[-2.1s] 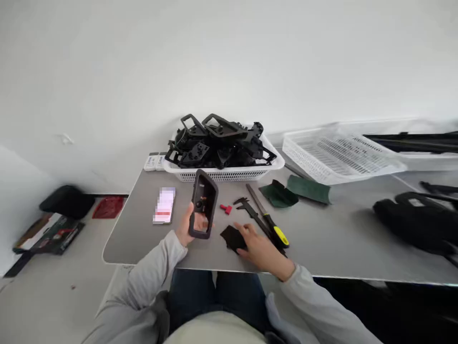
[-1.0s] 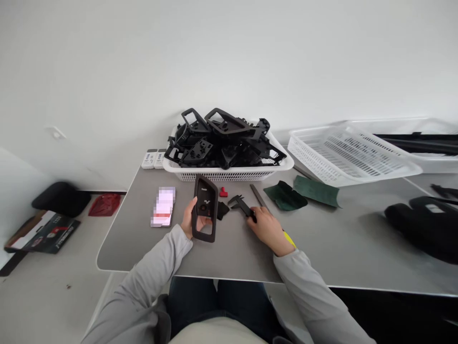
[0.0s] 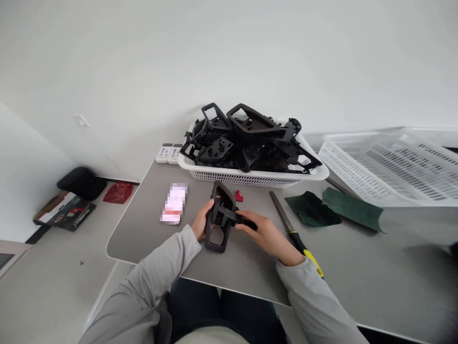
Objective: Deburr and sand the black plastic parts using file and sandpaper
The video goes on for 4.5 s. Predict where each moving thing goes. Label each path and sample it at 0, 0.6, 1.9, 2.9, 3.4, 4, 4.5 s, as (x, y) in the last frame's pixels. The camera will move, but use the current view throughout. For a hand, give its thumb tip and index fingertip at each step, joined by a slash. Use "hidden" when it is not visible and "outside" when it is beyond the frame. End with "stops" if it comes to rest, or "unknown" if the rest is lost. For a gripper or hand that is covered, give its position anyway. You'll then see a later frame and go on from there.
black plastic frame part: (220, 217) (219, 218) (233, 229) (226, 224) (213, 217) stops
black caliper: (242, 220) (240, 219) (245, 211) (239, 208) (233, 209) (234, 218) (237, 216)
smartphone: (174, 204) (174, 204) (175, 204) (160, 190) stops
left hand: (214, 200)/(224, 200) (214, 200)/(224, 199) (211, 201)/(196, 186) (207, 193)/(216, 196) (206, 193)/(224, 201) (210, 199)/(218, 202) (203, 194)/(219, 201)
right hand: (237, 223)/(233, 212) (242, 223)/(237, 215) (241, 218)/(241, 218) (234, 213)/(232, 212) (237, 215)/(230, 209) (239, 225)/(233, 215) (243, 221)/(241, 216)

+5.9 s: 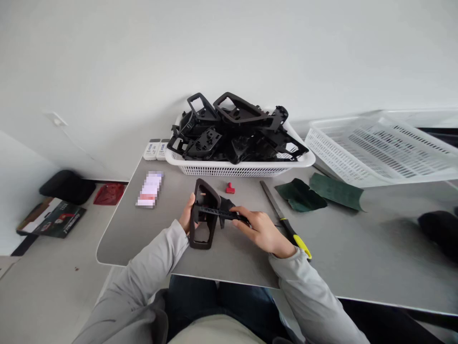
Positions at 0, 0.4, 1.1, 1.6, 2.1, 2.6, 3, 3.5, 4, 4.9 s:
black caliper: (225, 215) (226, 215) (225, 214) (220, 226) (220, 236) (220, 238) (220, 239) (220, 239) (222, 237) (236, 208)
right hand: (234, 219)/(229, 213) (234, 218)/(228, 213) (232, 219)/(226, 207) (227, 230)/(224, 224) (224, 243)/(217, 230) (225, 242)/(219, 235) (226, 244)/(215, 236) (226, 243)/(216, 235) (226, 246)/(216, 231) (231, 211)/(231, 200)

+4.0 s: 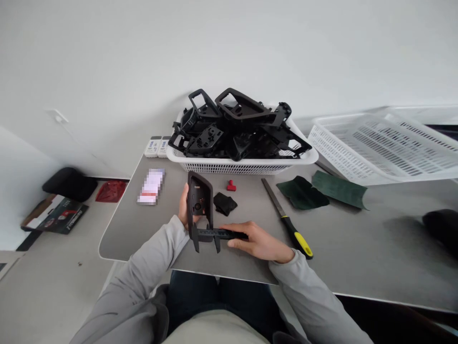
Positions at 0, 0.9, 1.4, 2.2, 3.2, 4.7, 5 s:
black plastic frame part: (200, 205) (201, 208) (202, 209) (182, 193) (182, 193) (203, 194) (213, 197)
black caliper: (223, 234) (237, 205) (237, 208) (232, 209) (232, 210) (234, 204) (235, 204)
left hand: (188, 183)/(204, 189) (195, 185)/(208, 192) (195, 185)/(207, 192) (162, 191)/(173, 179) (162, 192)/(171, 180) (206, 199)/(203, 191) (215, 213)/(213, 195)
right hand: (227, 242)/(217, 228) (232, 208)/(232, 197) (232, 209)/(232, 198) (228, 213)/(229, 201) (227, 213)/(229, 202) (230, 209)/(235, 193) (231, 208)/(230, 198)

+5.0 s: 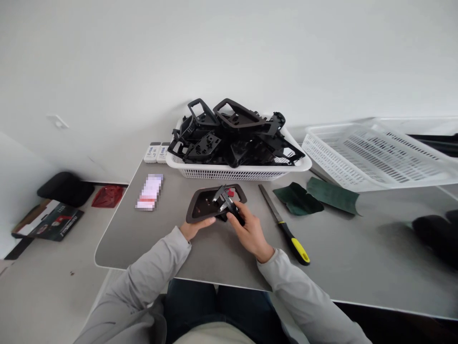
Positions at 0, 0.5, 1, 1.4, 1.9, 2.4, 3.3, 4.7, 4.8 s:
black plastic frame part: (211, 203) (215, 217) (204, 207) (205, 208) (204, 209) (205, 201) (192, 196) (193, 198) (199, 202)
black caliper: (233, 209) (234, 214) (237, 212) (238, 214) (238, 214) (240, 205) (238, 209) (252, 205) (253, 205)
left hand: (213, 219)/(211, 200) (204, 200)/(220, 207) (197, 193)/(208, 196) (197, 193)/(209, 199) (197, 194)/(210, 200) (197, 198)/(203, 198) (200, 200)/(190, 187) (190, 194)/(191, 189) (192, 194)/(197, 191)
right hand: (229, 214)/(228, 204) (228, 216)/(227, 203) (231, 215)/(233, 200) (232, 217)/(232, 203) (231, 217)/(232, 205) (238, 211)/(239, 202) (231, 213)/(237, 204) (248, 207)/(247, 203) (250, 206)/(252, 201)

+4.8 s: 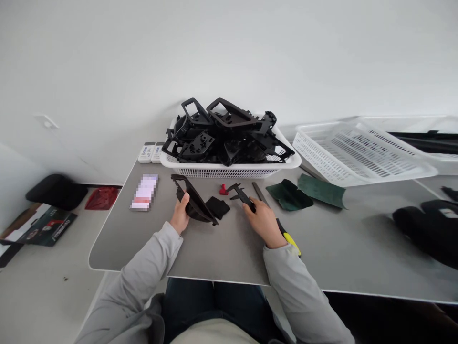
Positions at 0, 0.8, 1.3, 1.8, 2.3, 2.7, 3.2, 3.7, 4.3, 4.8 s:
black plastic frame part: (194, 201) (208, 213) (199, 237) (196, 240) (192, 242) (192, 243) (192, 242) (192, 246) stops
file with yellow and black handle: (275, 218) (275, 218) (271, 210) (254, 208) (247, 216) (247, 215) (253, 214) (252, 215) (251, 219) (252, 220)
left hand: (187, 193)/(192, 190) (196, 193)/(199, 195) (203, 199)/(204, 204) (206, 199)/(198, 207) (208, 203)/(200, 209) (206, 199)/(198, 209) (207, 200)/(199, 210) (212, 207)/(200, 214) (212, 212)/(207, 217) (213, 223)/(211, 221)
right hand: (244, 204)/(246, 198) (215, 216)/(206, 207) (264, 203)/(263, 200) (238, 202)/(231, 192) (223, 207)/(216, 199) (225, 211)/(218, 204) (227, 209)/(220, 203) (229, 206)/(223, 200) (227, 212)/(219, 210) (228, 214)/(220, 214)

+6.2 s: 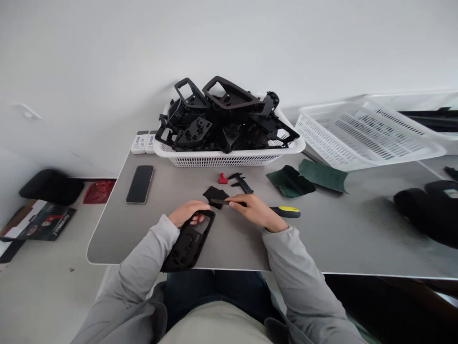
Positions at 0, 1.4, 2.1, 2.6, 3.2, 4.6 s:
black plastic frame part: (189, 242) (192, 241) (193, 240) (193, 239) (203, 229) (191, 237)
left hand: (212, 206)/(209, 213) (204, 191)/(212, 210) (205, 193)/(210, 211) (211, 202)/(208, 208) (209, 197)/(215, 196) (211, 201)/(213, 204)
right hand: (230, 202)/(223, 201) (225, 205)/(218, 200) (225, 205)/(218, 201) (230, 199)/(222, 195) stops

